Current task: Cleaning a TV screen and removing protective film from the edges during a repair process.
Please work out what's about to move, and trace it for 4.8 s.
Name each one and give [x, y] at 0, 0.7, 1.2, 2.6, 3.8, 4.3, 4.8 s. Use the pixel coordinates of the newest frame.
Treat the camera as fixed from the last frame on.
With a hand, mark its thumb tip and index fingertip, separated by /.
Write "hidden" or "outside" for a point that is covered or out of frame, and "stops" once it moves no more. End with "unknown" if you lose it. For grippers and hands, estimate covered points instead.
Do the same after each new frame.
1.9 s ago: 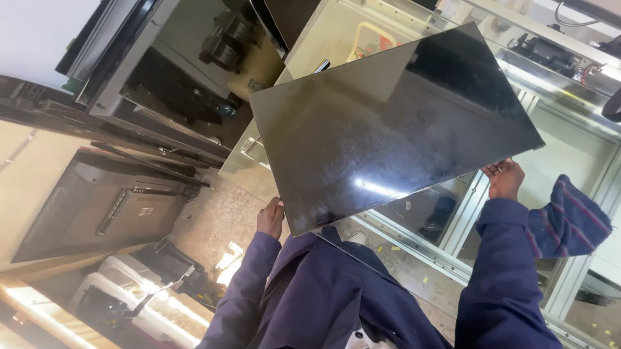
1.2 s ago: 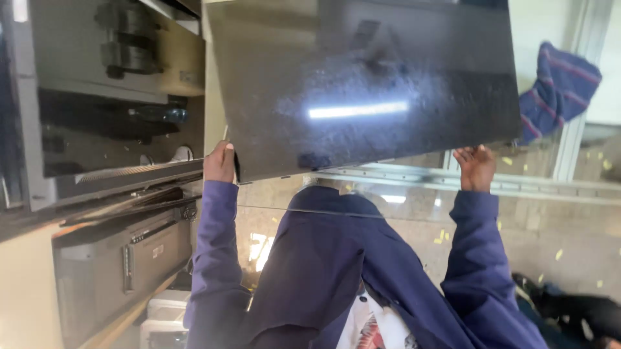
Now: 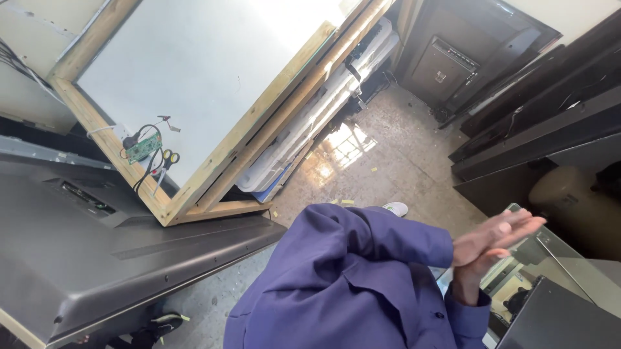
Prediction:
left hand: [494, 211]/[511, 197] [511, 176]/[502, 183] [537, 199]/[525, 208] [496, 290]/[497, 299] [447, 340]/[453, 346] [435, 331]/[448, 338] outside
right hand: [509, 251]/[537, 226] [462, 203]/[468, 197] [526, 232]/[526, 221] outside outside outside outside

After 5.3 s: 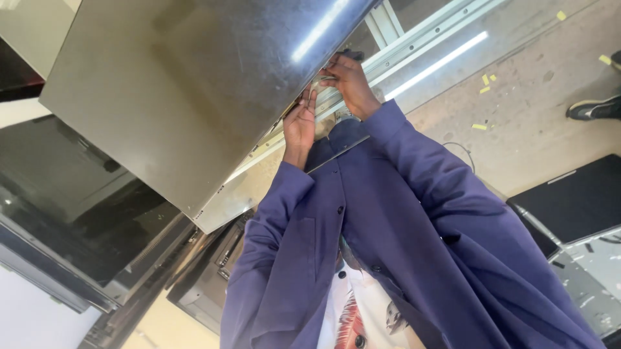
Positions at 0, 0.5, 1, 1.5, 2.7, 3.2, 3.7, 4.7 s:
left hand: [305, 103]/[298, 90] [301, 100]/[297, 87] [301, 101]/[300, 91] [302, 102]/[299, 94] [307, 106]/[303, 106] [316, 84]/[305, 84] [315, 84]/[307, 85] [314, 86]/[308, 79]
right hand: [325, 68]/[325, 68] [315, 71]/[312, 67] [313, 74]/[311, 70] [313, 72]/[309, 71] [312, 73]/[305, 69] [312, 75]/[320, 77] [315, 78]/[340, 76] [317, 71]/[311, 73]

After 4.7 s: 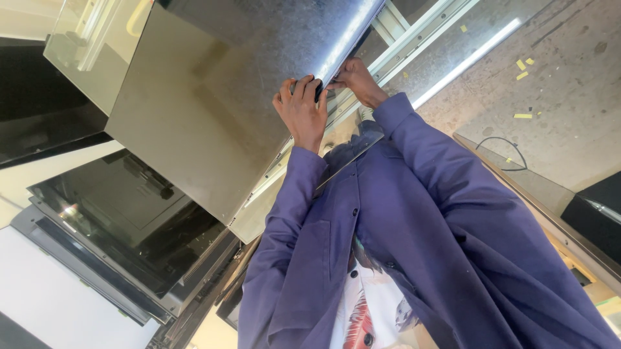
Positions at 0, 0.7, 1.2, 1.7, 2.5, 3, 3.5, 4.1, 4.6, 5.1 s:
narrow green circuit board: hidden hidden hidden hidden [319, 112] [319, 117] [321, 119] stops
left hand: [325, 87]/[318, 82] [325, 87]/[319, 83] [326, 88]/[320, 84] [325, 88]/[320, 84] [338, 137]/[340, 126] [324, 134]/[315, 130] [326, 133]/[321, 135] [327, 134]/[324, 128] [327, 132]/[328, 128] [339, 131]/[335, 127]
right hand: [328, 76]/[323, 78] [325, 81]/[328, 81] [328, 80]/[326, 75] [332, 81]/[342, 83] [333, 87]/[336, 85] [338, 89]/[341, 83] [345, 89]/[345, 84] [347, 88]/[348, 87] [349, 92]/[349, 89] [345, 108]/[343, 105]

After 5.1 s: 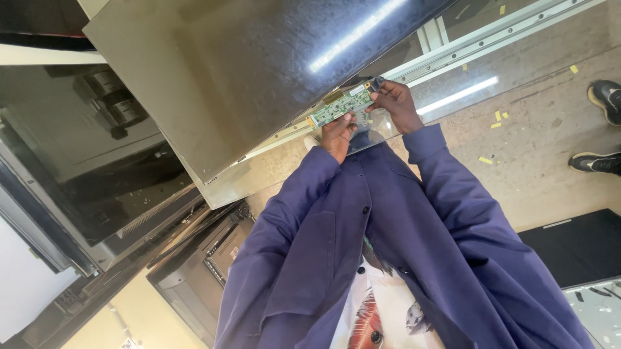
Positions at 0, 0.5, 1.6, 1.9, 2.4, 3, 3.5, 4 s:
small strip of black tape: [376, 83] [374, 85] [374, 95] [375, 95] [373, 90] [375, 98] [380, 92] [397, 88]
left hand: [350, 118]/[347, 113] [362, 98]/[365, 104] [361, 96]/[365, 98] [361, 96]/[366, 98] [361, 97]/[365, 98] [361, 96]/[366, 101] [361, 98]/[365, 97] [355, 96]/[359, 94]
right hand: [370, 95]/[368, 93] [365, 97]/[371, 93] [364, 89]/[367, 92] [365, 89]/[367, 91] [363, 90]/[369, 80] [364, 90]/[368, 93] [373, 88]/[376, 89] [398, 92]/[393, 94]

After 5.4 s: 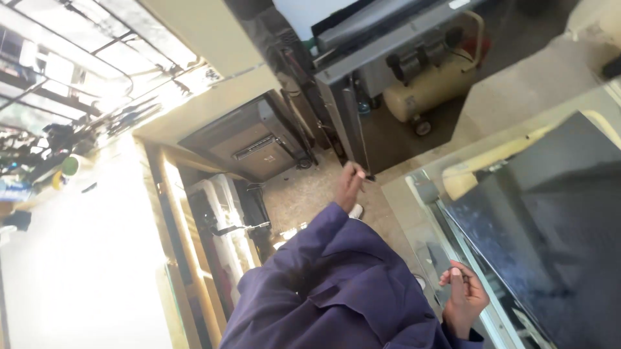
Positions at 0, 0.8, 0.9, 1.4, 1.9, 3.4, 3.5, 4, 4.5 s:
black flat TV screen panel: [563, 228] [563, 228] [563, 228] [563, 228] [563, 228] [548, 249] [548, 250] [544, 249] [546, 266]
small strip of black tape: [370, 177] [245, 70] [246, 71] hidden hidden hidden hidden hidden hidden
left hand: [363, 171]/[363, 176] [244, 71]/[242, 73] [243, 71]/[242, 75] [258, 69]/[245, 82] [314, 104]/[314, 115] [434, 235]/[444, 230] stops
right hand: [455, 266]/[452, 260] [381, 187]/[380, 185] [381, 185]/[379, 184] [380, 191]/[380, 187] [403, 260]/[377, 262] outside outside outside outside

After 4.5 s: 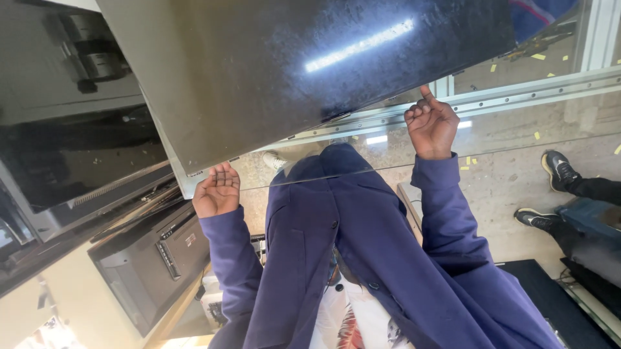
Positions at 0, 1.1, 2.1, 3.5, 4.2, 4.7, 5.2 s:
black flat TV screen panel: [291, 48] [278, 46] [280, 47] [280, 42] stops
right hand: [434, 102]/[422, 87] [440, 87]/[432, 85] [459, 73]/[448, 75] [485, 71]/[473, 62] [504, 55]/[492, 53] [514, 39]/[492, 51] [514, 40]/[493, 51]

